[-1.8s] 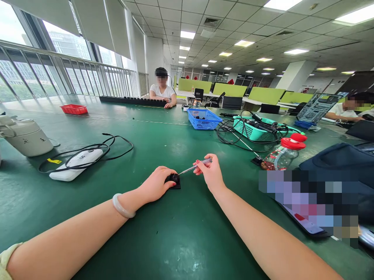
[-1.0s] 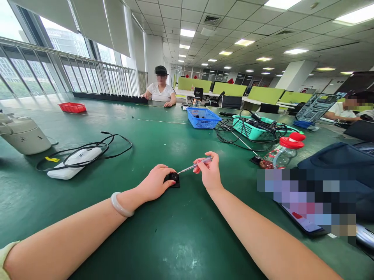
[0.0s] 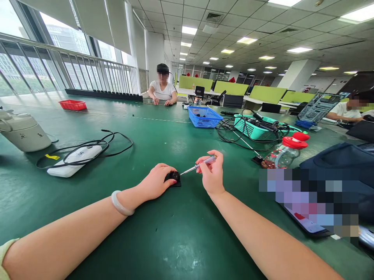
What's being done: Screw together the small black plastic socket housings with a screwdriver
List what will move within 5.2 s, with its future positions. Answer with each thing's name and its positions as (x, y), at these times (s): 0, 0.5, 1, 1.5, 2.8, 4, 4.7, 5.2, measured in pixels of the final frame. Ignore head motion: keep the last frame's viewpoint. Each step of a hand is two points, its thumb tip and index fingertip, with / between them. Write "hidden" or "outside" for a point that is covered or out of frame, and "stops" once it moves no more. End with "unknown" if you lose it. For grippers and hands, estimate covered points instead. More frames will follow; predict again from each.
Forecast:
right hand: (200, 162)/(208, 155) (200, 160)/(208, 155) (200, 159)/(208, 156) (194, 164)/(199, 158) (194, 161)/(202, 154) (194, 164)/(198, 157) (197, 161)/(204, 159) (192, 163)/(204, 155)

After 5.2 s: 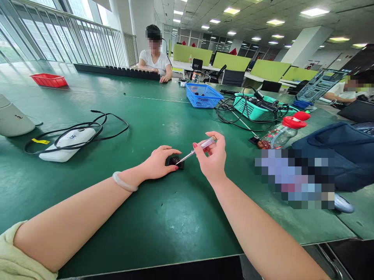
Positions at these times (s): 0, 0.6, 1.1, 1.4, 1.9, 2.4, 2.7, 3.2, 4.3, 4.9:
clear-handled screwdriver: (196, 150) (193, 157) (180, 161) (165, 180) (174, 179) (200, 152) (201, 142) (189, 150) (199, 147) (190, 150)
right hand: (194, 145)/(206, 136) (184, 155)/(191, 151) (177, 164)/(177, 167) (154, 190)/(159, 192) (156, 188)/(168, 186) (206, 140)/(202, 155) (199, 139)/(207, 139) (190, 148)/(189, 137) (202, 142)/(206, 133) (188, 150)/(191, 146)

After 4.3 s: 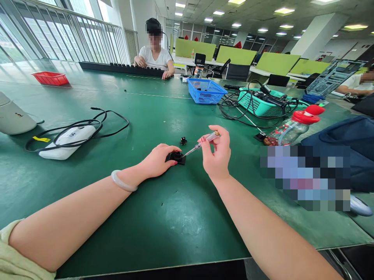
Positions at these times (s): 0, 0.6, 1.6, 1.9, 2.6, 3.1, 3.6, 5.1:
clear-handled screwdriver: (200, 144) (190, 148) (187, 153) (186, 152) (188, 147) (184, 150) (202, 134) (197, 159)
black plastic socket housing: (176, 158) (176, 157) (178, 158) (177, 158) (178, 157) (175, 155) (177, 158) (166, 202)
left hand: (176, 161)/(181, 153) (176, 162)/(181, 152) (178, 165)/(181, 154) (178, 165)/(180, 155) (178, 164)/(181, 153) (179, 159)/(183, 149) (169, 149)/(172, 146) (174, 181)/(168, 179)
right hand: (203, 139)/(207, 129) (188, 147)/(191, 143) (192, 152)/(184, 143) (189, 152)/(179, 142) (191, 148)/(188, 137) (183, 153)/(179, 147) (205, 134)/(207, 134) (197, 139)/(196, 136)

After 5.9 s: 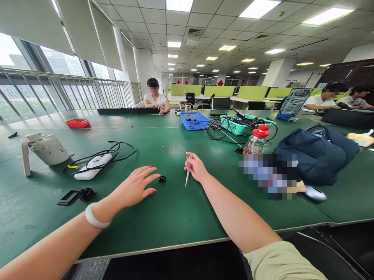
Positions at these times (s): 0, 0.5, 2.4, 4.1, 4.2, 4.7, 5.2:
small black socket insert: (162, 179) hidden hidden (63, 183) stops
left hand: (155, 189)/(160, 176) (132, 185)/(144, 184) unknown

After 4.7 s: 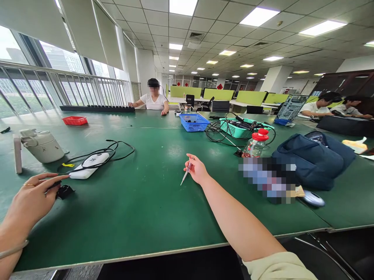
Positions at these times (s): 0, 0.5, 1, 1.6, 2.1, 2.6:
left hand: (57, 179)/(66, 175) (62, 179)/(62, 176) (54, 181)/(67, 174) (59, 185)/(71, 178) (62, 186)/(72, 179) (63, 185)/(69, 179)

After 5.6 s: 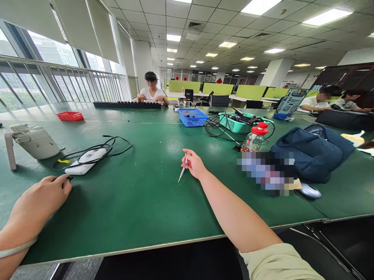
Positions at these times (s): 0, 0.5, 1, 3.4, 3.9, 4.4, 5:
clear-handled screwdriver: (183, 170) (183, 170) (183, 170) (182, 169) (189, 154) stops
black plastic socket housing: hidden (63, 181) (65, 183) (82, 183) (173, 165) (175, 168) (175, 168)
right hand: (184, 153)/(183, 151) (184, 153)/(184, 151) (184, 153)/(183, 151) (184, 153)/(184, 151) (193, 148)/(195, 147) (188, 148)/(190, 147) (189, 148)/(190, 145)

